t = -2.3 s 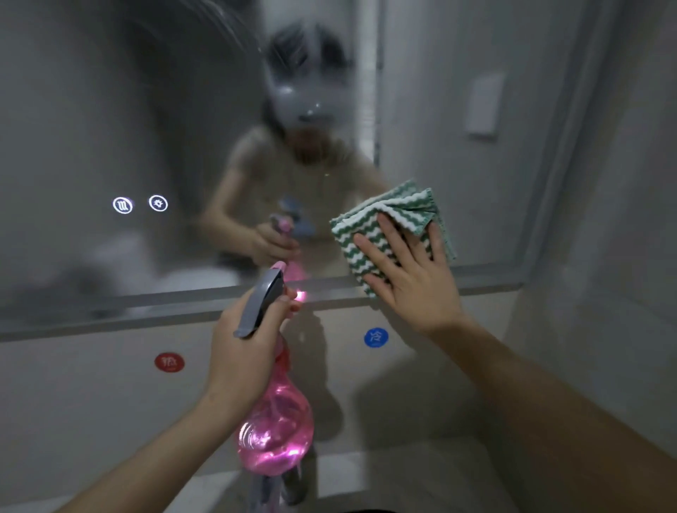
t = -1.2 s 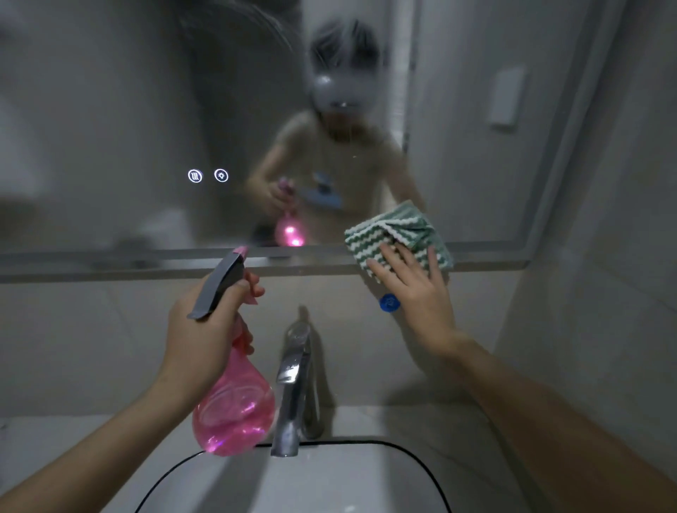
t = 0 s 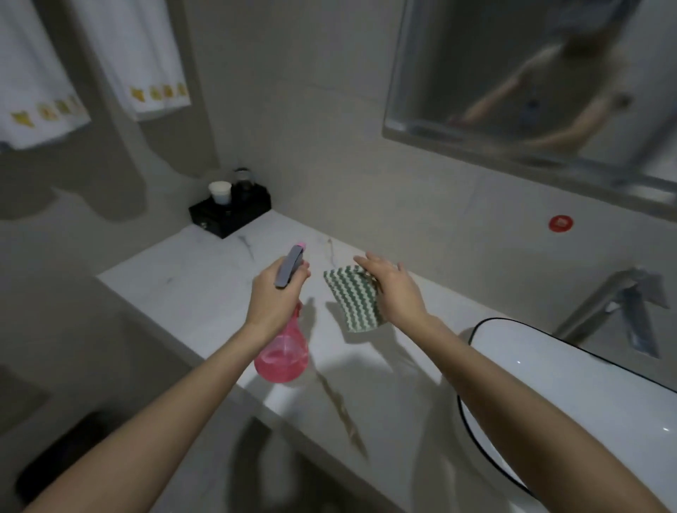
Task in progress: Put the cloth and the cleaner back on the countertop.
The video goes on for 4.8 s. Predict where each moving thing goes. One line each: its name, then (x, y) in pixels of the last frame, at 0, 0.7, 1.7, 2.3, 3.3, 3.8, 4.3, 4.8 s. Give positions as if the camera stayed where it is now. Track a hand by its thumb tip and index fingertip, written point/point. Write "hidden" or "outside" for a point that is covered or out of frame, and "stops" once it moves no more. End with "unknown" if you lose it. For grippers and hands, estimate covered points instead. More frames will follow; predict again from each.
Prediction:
pink spray bottle with grey trigger: (282, 341) (263, 288) (243, 303) (242, 297) stops
green and white striped cloth: (355, 297) (319, 290) (298, 336) (294, 337) (299, 337) (300, 335) (312, 323) (343, 298)
left hand: (302, 266)/(308, 272) (277, 255)/(276, 249) (253, 288)/(257, 271) (236, 317)/(228, 295) (309, 365)/(314, 359) (292, 347)/(297, 343) (283, 298)/(285, 295) (308, 251)/(312, 250)
right hand: (389, 282)/(357, 251) (337, 299)/(327, 280) (268, 358)/(283, 332) (303, 359)/(315, 335) (316, 371)/(319, 369) (313, 364)/(316, 367) (359, 338)/(356, 339) (418, 305)/(416, 306)

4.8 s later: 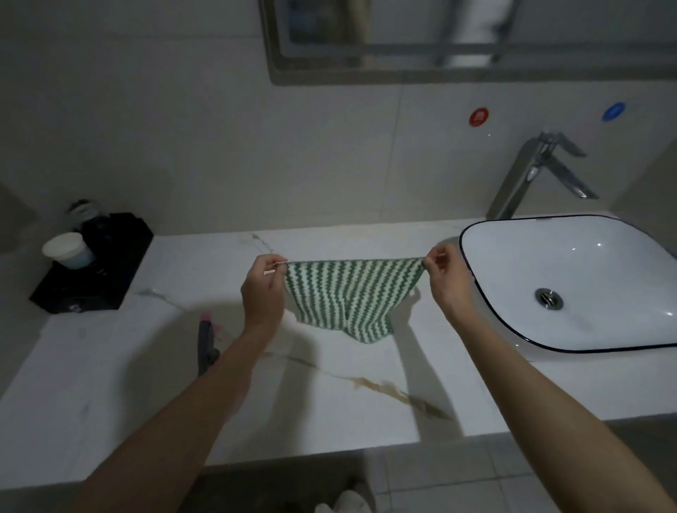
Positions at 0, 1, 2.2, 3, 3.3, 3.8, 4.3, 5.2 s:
green and white striped cloth: (352, 294) (355, 261) (360, 348) (362, 354) (358, 350) (357, 350) (357, 346) (360, 356)
left hand: (279, 266)/(283, 263) (279, 212)/(281, 208) (296, 375)/(303, 373) (298, 341)/(298, 337) (296, 331)/(294, 327) (294, 337)/(294, 329) (297, 366)/(292, 360) (298, 395)/(299, 387)
right hand: (426, 257)/(427, 259) (451, 213)/(450, 212) (442, 367)/(443, 365) (423, 331)/(427, 333) (413, 316)/(414, 318) (405, 314)/(404, 314) (422, 360)/(426, 368) (429, 381)/(429, 377)

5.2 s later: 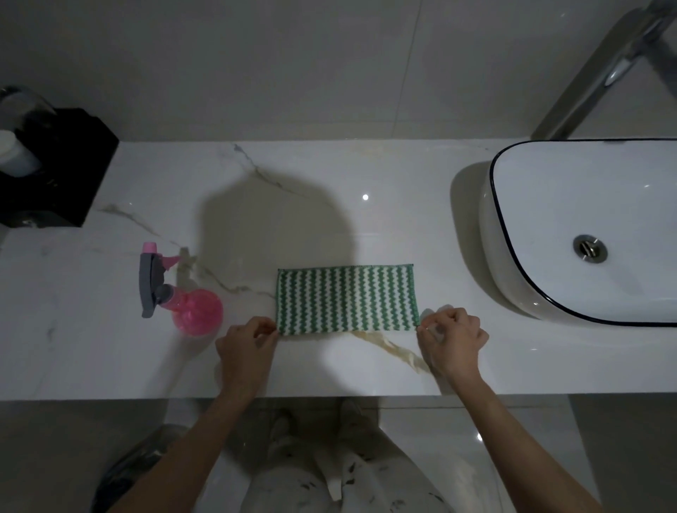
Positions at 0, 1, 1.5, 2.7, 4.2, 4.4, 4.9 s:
green and white striped cloth: (347, 299) (345, 299) (345, 298) (346, 275) (346, 288) stops
left hand: (274, 335)/(275, 328) (349, 332)/(346, 325) (346, 328)/(347, 324) (301, 269)/(307, 263) (316, 293)/(316, 274) (327, 329)/(325, 316) (323, 326)/(324, 327)
right hand: (424, 332)/(424, 328) (352, 267)/(350, 257) (344, 270)/(347, 266) (383, 262)/(379, 242) (376, 279)/(373, 264) (380, 317)/(378, 298) (379, 323)/(378, 310)

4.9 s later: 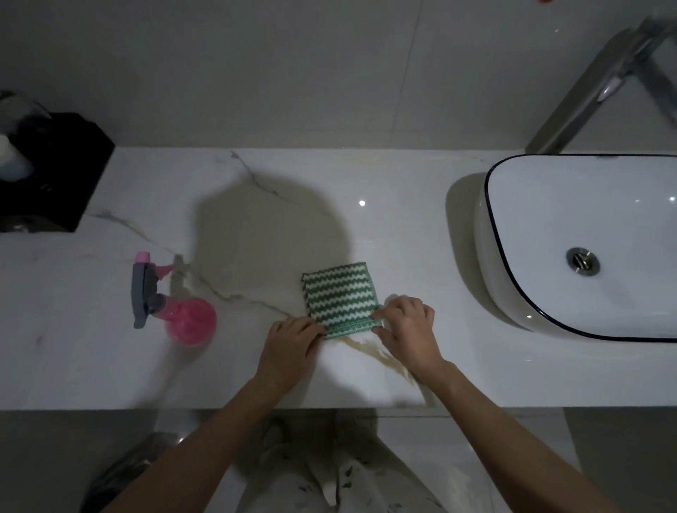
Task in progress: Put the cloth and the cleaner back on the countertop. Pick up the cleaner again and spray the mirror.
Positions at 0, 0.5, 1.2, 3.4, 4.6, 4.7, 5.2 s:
pink spray bottle with grey trigger: (177, 312) (177, 312) (177, 312) (207, 308) outside outside outside
left hand: (317, 336)/(319, 337) (336, 308)/(317, 274) (323, 318)/(302, 273) (207, 297)/(189, 256) outside outside outside
right hand: (374, 334)/(373, 320) (335, 317)/(335, 275) (331, 297)/(338, 260) (168, 321)/(219, 246) outside outside outside

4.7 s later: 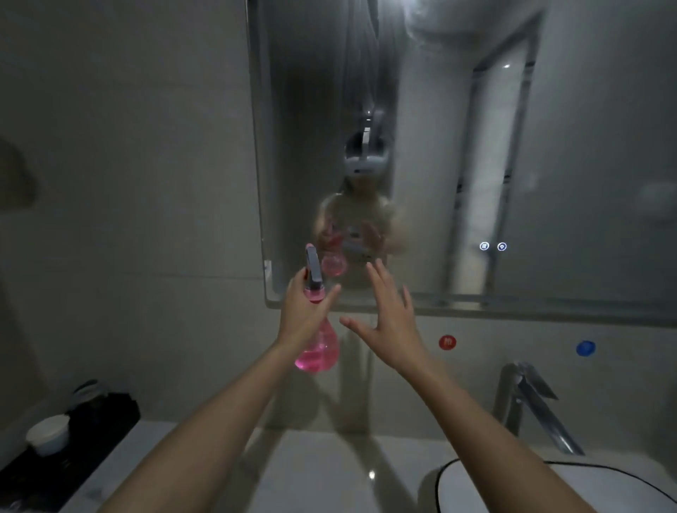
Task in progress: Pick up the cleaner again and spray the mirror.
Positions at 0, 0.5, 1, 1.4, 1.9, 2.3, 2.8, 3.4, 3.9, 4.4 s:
pink spray bottle with grey trigger: (318, 333) (303, 310) (325, 174) (319, 143) (363, 132) (484, 147) (546, 141) (529, 228) (509, 328) (565, 278)
left hand: (340, 286)/(322, 275) (320, 269)/(320, 259) (343, 120)/(339, 119) (338, 81)/(329, 80) (388, 70)/(380, 69) (522, 82)/(518, 84) (598, 72)/(583, 76) (555, 176)/(558, 177) (525, 280)/(515, 279) (599, 229)/(593, 217)
right hand: (339, 314)/(368, 257) (344, 281)/(368, 237) (363, 129)/(394, 80) (371, 102)/(404, 45) (426, 99)/(462, 36) (572, 104)/(622, 37) (664, 111)/outside (626, 171)/(656, 121) (588, 260)/(608, 222) (674, 226)/outside

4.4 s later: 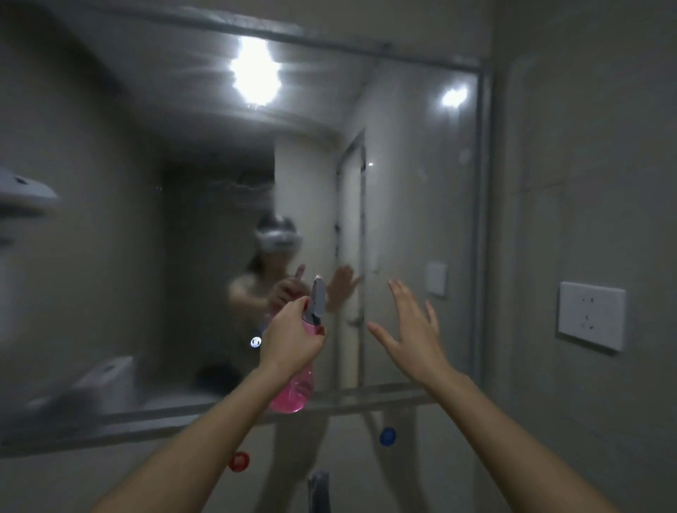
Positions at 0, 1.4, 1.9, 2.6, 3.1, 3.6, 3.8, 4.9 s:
pink spray bottle with grey trigger: (297, 378) (455, 328) (460, 427) (418, 474) outside hidden hidden hidden
left hand: (320, 323)/(316, 310) (483, 275)/(459, 276) (467, 374)/(456, 370) (422, 421)/(403, 398) outside unknown
right hand: (369, 318)/(392, 274) (505, 270)/(518, 227) (504, 340)/(514, 299) (454, 390)/(461, 346) outside/(189, 477) unknown

